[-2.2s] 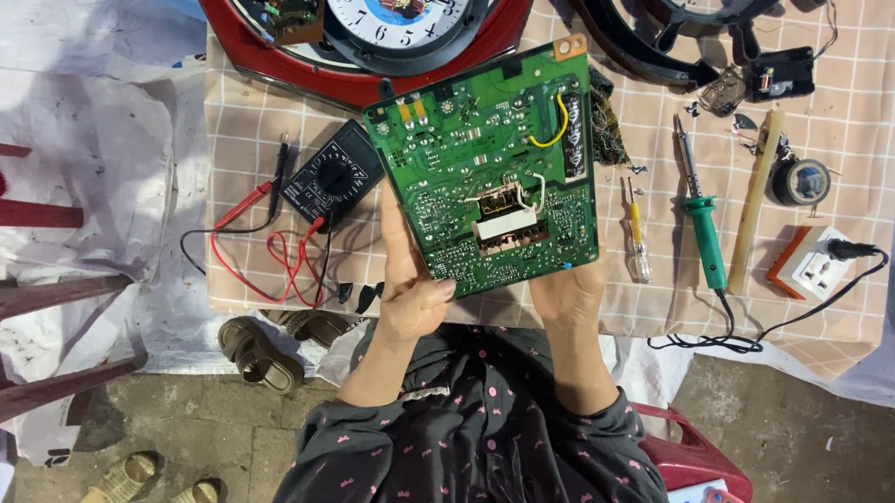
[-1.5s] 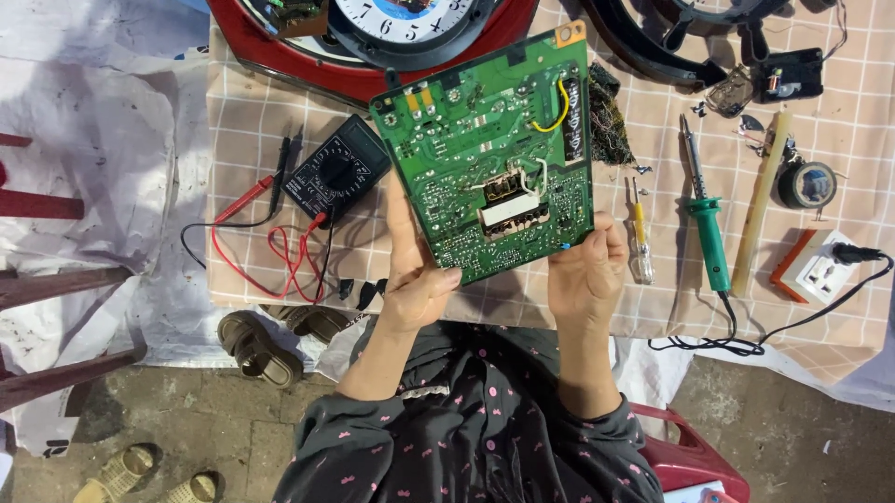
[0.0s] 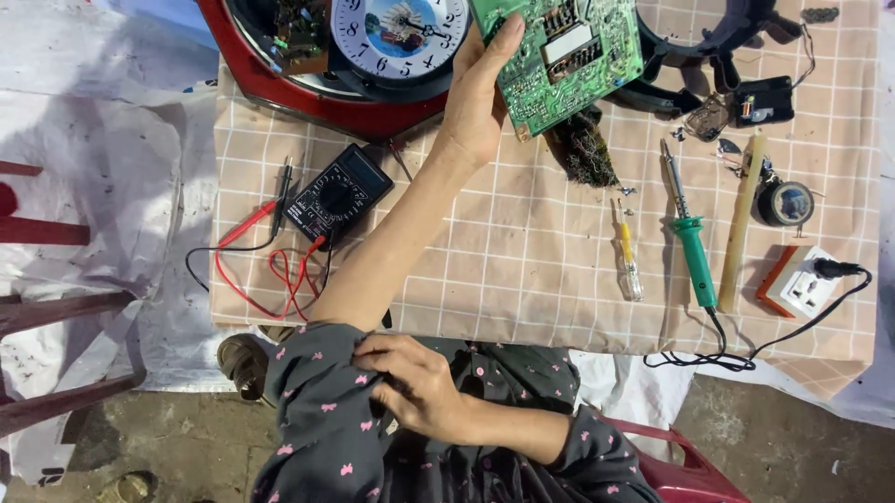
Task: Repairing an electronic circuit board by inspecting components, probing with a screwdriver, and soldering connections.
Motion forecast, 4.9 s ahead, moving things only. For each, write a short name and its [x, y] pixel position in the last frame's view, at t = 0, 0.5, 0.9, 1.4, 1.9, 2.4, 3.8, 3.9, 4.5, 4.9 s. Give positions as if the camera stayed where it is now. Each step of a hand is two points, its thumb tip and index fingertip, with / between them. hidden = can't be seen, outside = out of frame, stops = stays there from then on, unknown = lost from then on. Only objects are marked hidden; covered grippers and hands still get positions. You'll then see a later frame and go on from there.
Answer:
green circuit board: [557, 24] [547, 28] [546, 12] [541, 31] [501, 128] [480, 129] [477, 123] [477, 123] [479, 130] [482, 133]
yellow tester screwdriver: [626, 249] [626, 249] [626, 249] [626, 249] [626, 249] [685, 220] [558, 185] stops
left hand: [515, 32]/outside [510, 37]/[499, 7] [502, 28]/outside [503, 33]/[500, 15] [483, 128]/[469, 126] [476, 141]/[464, 129] [454, 152]/[456, 142] [452, 153]/[454, 142] [450, 160]/[445, 138] [452, 164]/[445, 138]
right hand: [369, 390]/[362, 364] [392, 404]/[388, 401] [385, 376]/[393, 376] [382, 406]/[388, 403] [552, 308]/[562, 306] [685, 246]/[681, 243] [592, 188]/[589, 182] [589, 191]/[589, 185] [583, 197]/[587, 191] [589, 189]/[597, 184]

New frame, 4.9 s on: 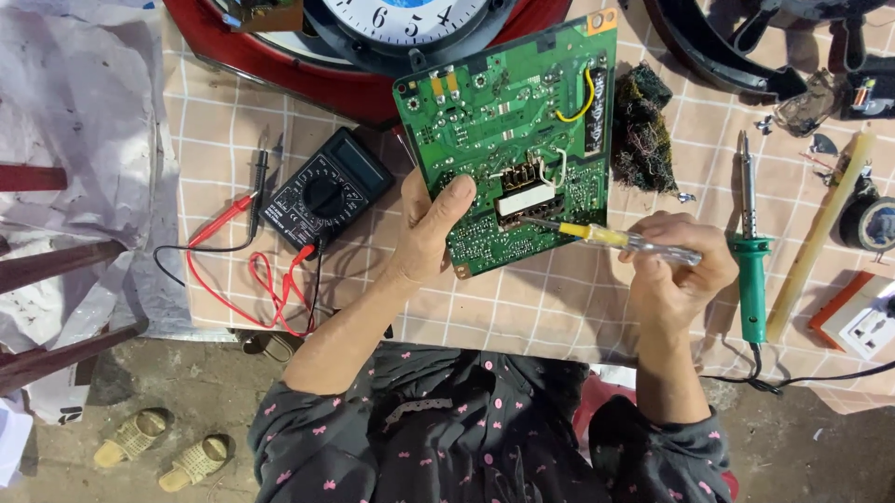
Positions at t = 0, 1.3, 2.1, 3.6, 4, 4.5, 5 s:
green circuit board: [510, 147] [521, 150] [509, 147] [525, 175] [530, 182] stops
yellow tester screwdriver: [608, 238] [595, 230] [681, 199] [653, 214] [648, 211] [643, 214] [636, 214]
left hand: [469, 187]/[462, 148] [452, 184]/[468, 170] [429, 181]/[426, 188] [444, 171]/[431, 155] [462, 180]/[450, 163] [474, 182]/[472, 167] [461, 185]/[483, 173]
right hand: [646, 243]/[657, 236] [638, 248]/[638, 232] [721, 216]/[719, 204] [705, 215]/[690, 208] [692, 215]/[681, 208] [688, 209]/[675, 206] [677, 215]/[667, 211]

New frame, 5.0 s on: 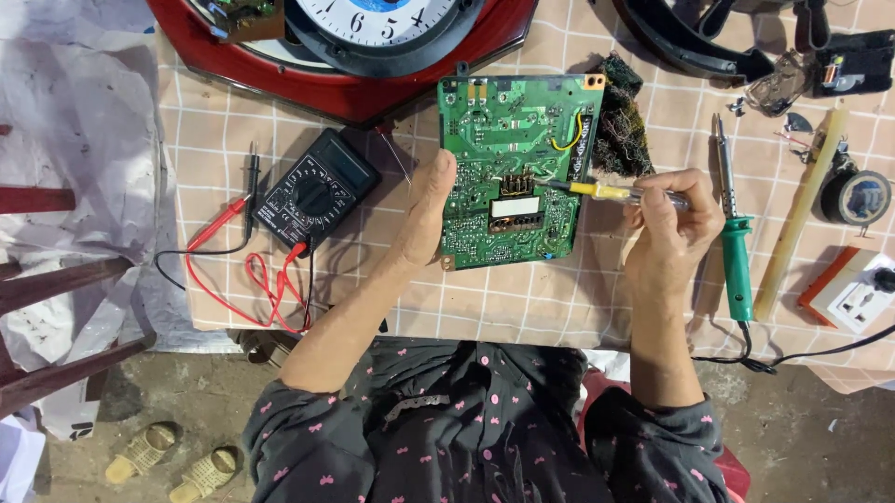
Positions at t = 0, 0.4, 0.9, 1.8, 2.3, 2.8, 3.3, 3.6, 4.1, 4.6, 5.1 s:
green circuit board: [516, 172] [513, 168] [501, 154] [492, 161] [497, 166] [528, 183] [524, 196] stops
yellow tester screwdriver: [610, 193] [601, 199] [591, 186] [673, 200] [642, 208] stops
green-handled soldering iron: [733, 225] [733, 225] [733, 225] [733, 225] [727, 232] [780, 220] [677, 269] [617, 312] [600, 263] [743, 210] [727, 223]
left hand: [443, 176]/[465, 166] [447, 182]/[463, 165] [436, 170]/[438, 149] [460, 185]/[438, 143] [454, 199]/[418, 150] [486, 205]/[455, 158] [507, 227]/[485, 171] [545, 296]/[557, 288] [515, 221]/[519, 220] [580, 167]/[565, 151] [559, 148]/[564, 145]
right hand: [647, 190]/[639, 188] [639, 196]/[635, 189] [627, 189]/[620, 182] [680, 236]/[696, 244] [733, 291]/[763, 281] [768, 292]/[772, 279] [714, 330]/[732, 308] [658, 352]/[666, 325] [627, 330]/[624, 321] [797, 254]/[775, 227] [791, 259]/[761, 239]

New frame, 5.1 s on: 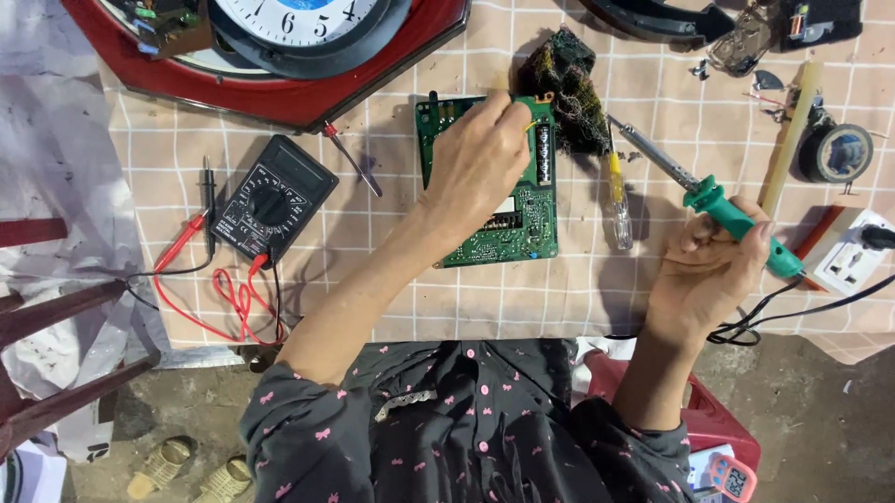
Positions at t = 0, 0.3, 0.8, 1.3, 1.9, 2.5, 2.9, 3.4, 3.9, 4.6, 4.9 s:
green-handled soldering iron: [703, 194] [670, 190] [658, 190] [682, 165] [731, 242] [699, 225] [676, 175] [654, 181] [658, 179] [658, 174] [655, 160]
dark scouring sponge: [568, 91] [568, 91] [568, 91] [568, 91] [601, 67] [660, 94] stops
left hand: [517, 132]/[521, 130] [523, 129]/[529, 118] [534, 113]/[526, 123] [532, 112]/[526, 123] [596, 43]/[593, 22] [561, 118]/[538, 119] [526, 135]/[520, 135] [521, 128]/[512, 129] stops
right hand: [765, 229]/[735, 209] [715, 220]/[703, 203] [703, 220]/[693, 202] [718, 206]/[718, 187] [800, 280]/[766, 272] [771, 256]/[744, 247] [752, 201]/[738, 194] [718, 202]/[691, 214] [718, 198]/[683, 233] [719, 181]/[702, 183] [713, 164]/[707, 158]

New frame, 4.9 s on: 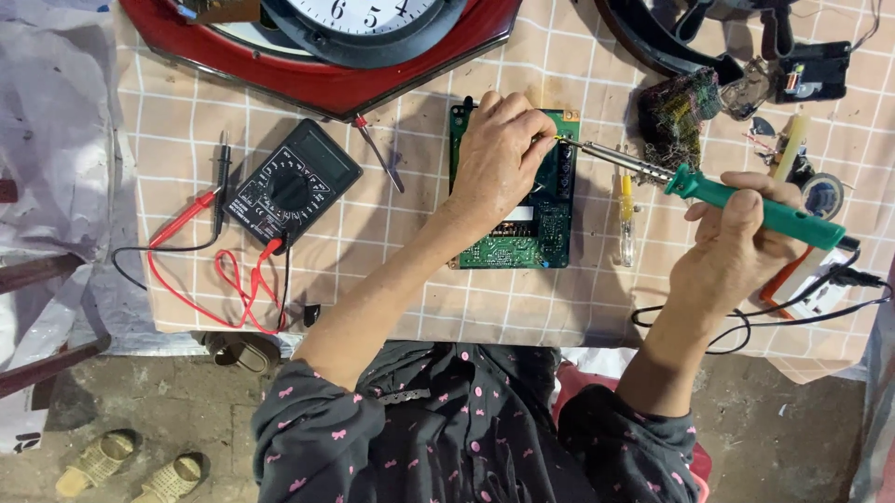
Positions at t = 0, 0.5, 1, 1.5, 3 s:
green-handled soldering iron: [682, 182] [679, 175] [681, 177] [681, 184] [644, 215]
right hand: [746, 190]/[735, 184] [719, 182]/[724, 182] [712, 181]/[725, 175] [708, 194]/[713, 187] [669, 229]/[679, 218]

